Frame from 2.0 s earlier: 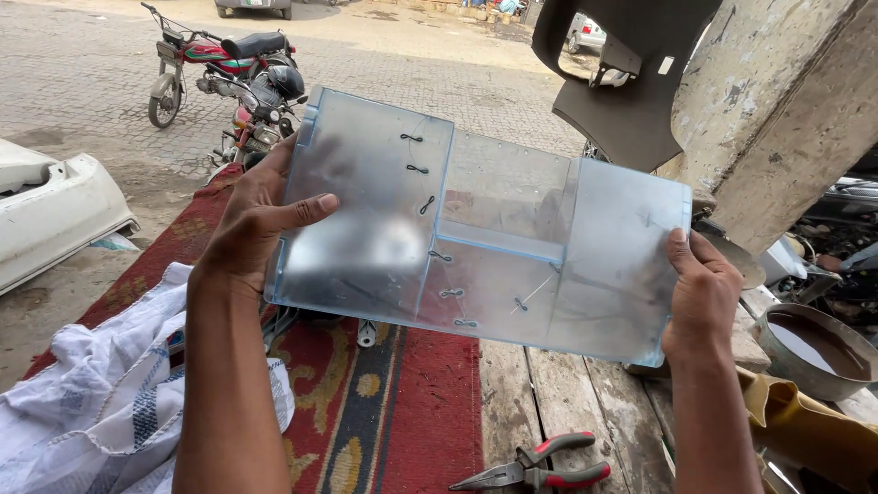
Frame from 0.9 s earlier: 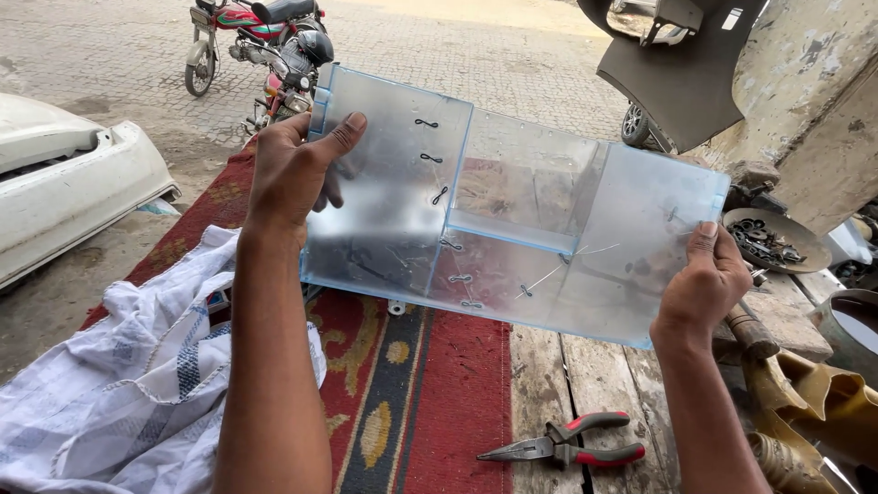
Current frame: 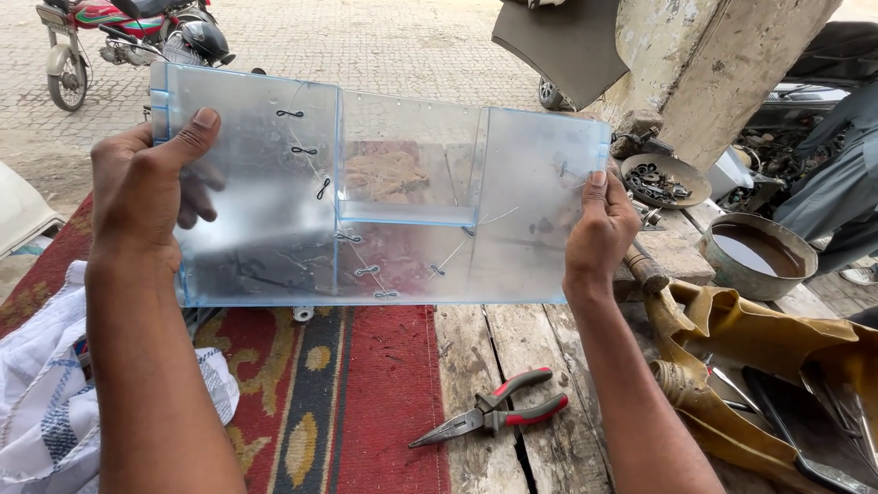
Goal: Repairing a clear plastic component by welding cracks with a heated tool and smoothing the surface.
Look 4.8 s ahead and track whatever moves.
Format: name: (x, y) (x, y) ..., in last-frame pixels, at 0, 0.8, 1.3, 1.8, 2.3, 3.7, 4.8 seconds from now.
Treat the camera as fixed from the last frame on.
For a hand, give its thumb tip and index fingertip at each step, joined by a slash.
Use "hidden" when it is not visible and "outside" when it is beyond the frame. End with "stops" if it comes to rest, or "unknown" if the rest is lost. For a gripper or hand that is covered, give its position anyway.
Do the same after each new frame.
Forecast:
clear blue plastic panel: (391, 196) (389, 201) (389, 203) (400, 197) (406, 197) (409, 207) (412, 225)
left hand: (216, 111)/(213, 151) (220, 113)/(214, 154) (214, 112)/(213, 146) (221, 113)/(213, 151) (213, 111)/(213, 151) (188, 98)/(196, 179) (232, 119)/(247, 167)
right hand: (600, 173)/(583, 160) (605, 176)/(576, 185) (604, 178)/(578, 196) (603, 174)/(583, 165) (595, 169)/(581, 160) (602, 176)/(576, 195) (276, 296)/(277, 201)

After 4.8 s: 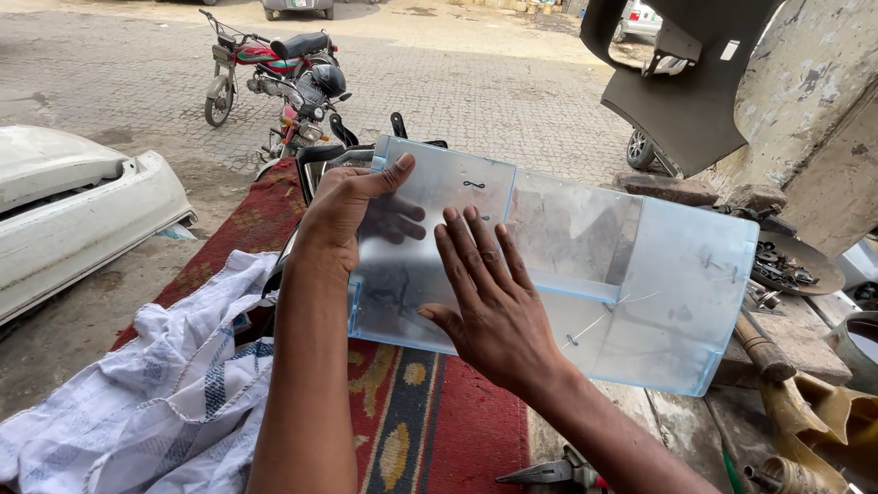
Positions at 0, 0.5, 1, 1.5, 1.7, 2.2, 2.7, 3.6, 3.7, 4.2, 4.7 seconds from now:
clear blue plastic panel: (549, 268) (545, 240) (518, 253) (507, 252) (505, 250) (512, 227) (524, 207) (529, 211) (535, 234) (525, 266) (512, 263)
left hand: (417, 159)/(413, 197) (383, 151)/(381, 180) (380, 157)/(373, 195) (371, 155)/(374, 197) (366, 151)/(372, 196) (361, 145)/(374, 191) (361, 162)/(356, 181) (287, 121)/(338, 113) (289, 126)/(330, 117) (351, 166)/(355, 154) (366, 193)/(362, 130)
right hand: (416, 310)/(436, 229) (506, 346)/(531, 273) (592, 274)/(637, 226) (622, 244)/(667, 206) (670, 230)/(717, 228) (696, 243)/(694, 260) (695, 234)/(692, 232) (759, 263)/(699, 257) (745, 262)/(690, 237) (723, 250)/(701, 234) (695, 265)/(712, 229)

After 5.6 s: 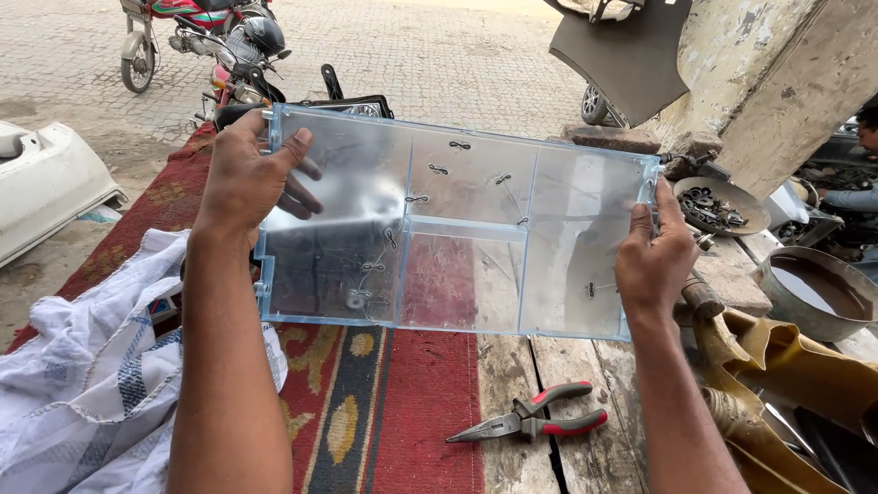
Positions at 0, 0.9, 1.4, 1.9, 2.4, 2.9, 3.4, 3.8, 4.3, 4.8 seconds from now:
clear blue plastic panel: (460, 226) (468, 279) (475, 289) (461, 242) (458, 220) (464, 210) (459, 216) stops
left hand: (313, 134)/(307, 125) (342, 188)/(342, 189) (438, 201)/(416, 210) (467, 152)/(428, 169) (454, 126)/(437, 120) (321, 131)/(290, 124) (305, 147)/(305, 132) stops
right hand: (633, 201)/(645, 171) (652, 210)/(650, 199) (646, 209)/(642, 201) (642, 189)/(661, 170) (633, 206)/(620, 214) (647, 210)/(624, 219) (648, 205)/(614, 223) (654, 203)/(615, 216) (653, 203)/(610, 223) (651, 203)/(612, 223)

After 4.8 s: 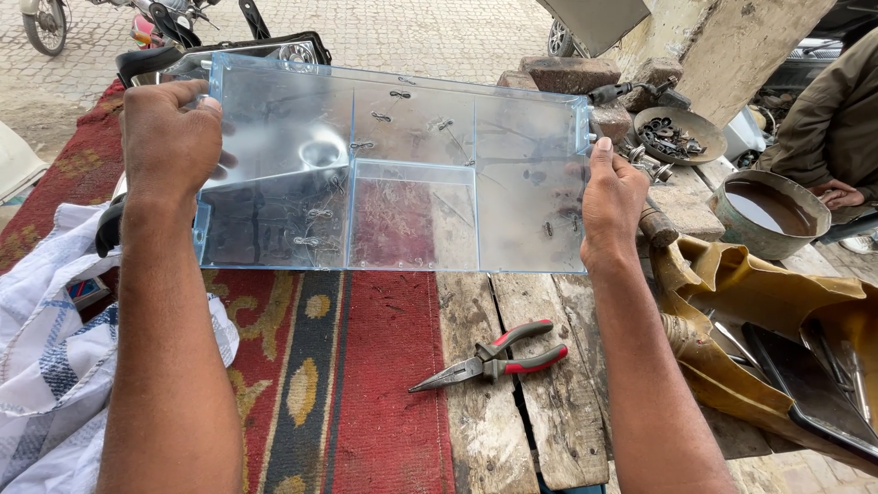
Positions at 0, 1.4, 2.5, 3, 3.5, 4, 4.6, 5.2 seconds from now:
clear blue plastic panel: (405, 169) (401, 173) (405, 169) (403, 169) (405, 172) (373, 129) (322, 99) (273, 104)
long soldering iron with wooden handle: (653, 222) (653, 222) (653, 222) (653, 222) (653, 222) (653, 222) (653, 222) (615, 173)
left hand: (213, 103)/(220, 86) (213, 104)/(211, 88) (206, 98)/(198, 72) (204, 95)/(196, 69) (208, 97)/(197, 68) outside (176, 22)/outside outside
right hand: (607, 139)/(568, 164) (606, 141)/(568, 166) (605, 149)/(577, 157) (606, 150)/(581, 156) (602, 157)/(582, 162) (568, 180)/(558, 169) (478, 219)/(476, 235) (614, 186)/(632, 187)

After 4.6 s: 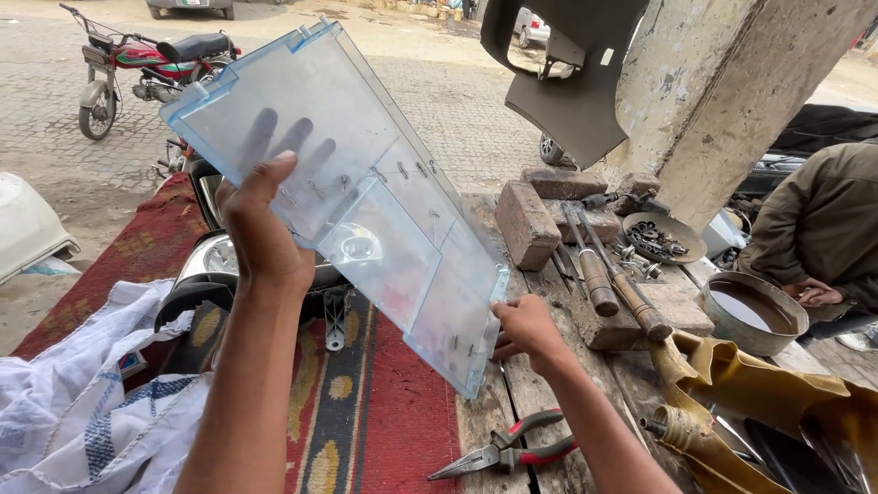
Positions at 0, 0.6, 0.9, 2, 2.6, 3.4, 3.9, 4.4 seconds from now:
clear blue plastic panel: (370, 206) (351, 217) stops
long soldering iron with wooden handle: (616, 274) (609, 267) (611, 264) (544, 239) (543, 243) (544, 244) (546, 243) (552, 246)
left hand: (289, 160)/(275, 111) (292, 121)/(266, 118) (299, 125)/(264, 122) (309, 187)/(282, 127) (310, 187)/(284, 136) (307, 190)/(287, 133) (310, 193)/(284, 131) (311, 194)/(283, 151)
right hand: (491, 305)/(489, 320) (609, 278)/(625, 280) (603, 278)/(621, 271) (543, 252)/(555, 238) (540, 256)/(554, 243) (540, 256)/(555, 246) (540, 255)/(558, 243) (545, 260)/(564, 244)

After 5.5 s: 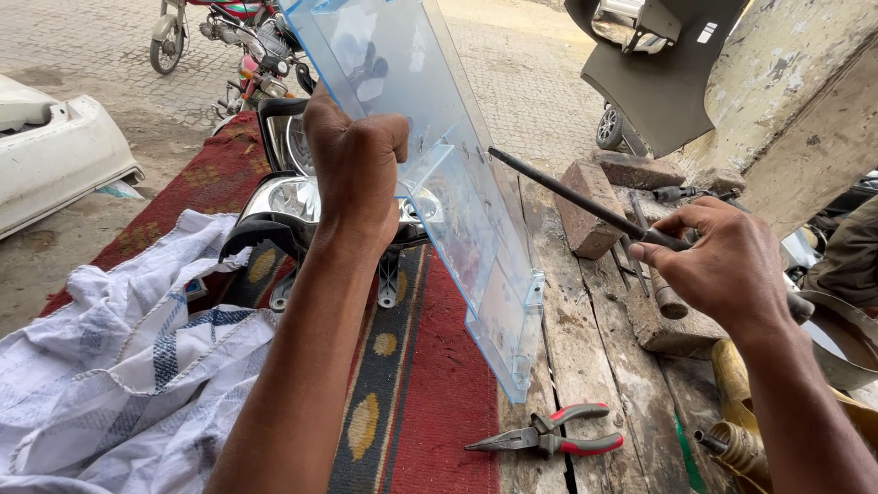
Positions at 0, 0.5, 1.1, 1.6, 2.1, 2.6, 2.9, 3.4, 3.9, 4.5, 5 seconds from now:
left hand: (403, 147)/(389, 81) (401, 146)/(388, 68) (401, 153)/(382, 81) (401, 148)/(378, 82) (403, 145)/(384, 85) (388, 167)/(363, 95) (390, 164)/(363, 89) (393, 167)/(370, 100) (402, 154)/(371, 111) (402, 152)/(365, 112) (401, 152)/(345, 127)
right hand: (626, 249)/(650, 240) (623, 241)/(645, 231) (622, 246)/(646, 234) (623, 245)/(642, 231) (619, 245)/(637, 236) (630, 248)/(639, 236) (629, 250)/(639, 239) (626, 263)/(634, 251) (623, 257)/(642, 248) (625, 257)/(643, 250) (623, 250)/(641, 243)

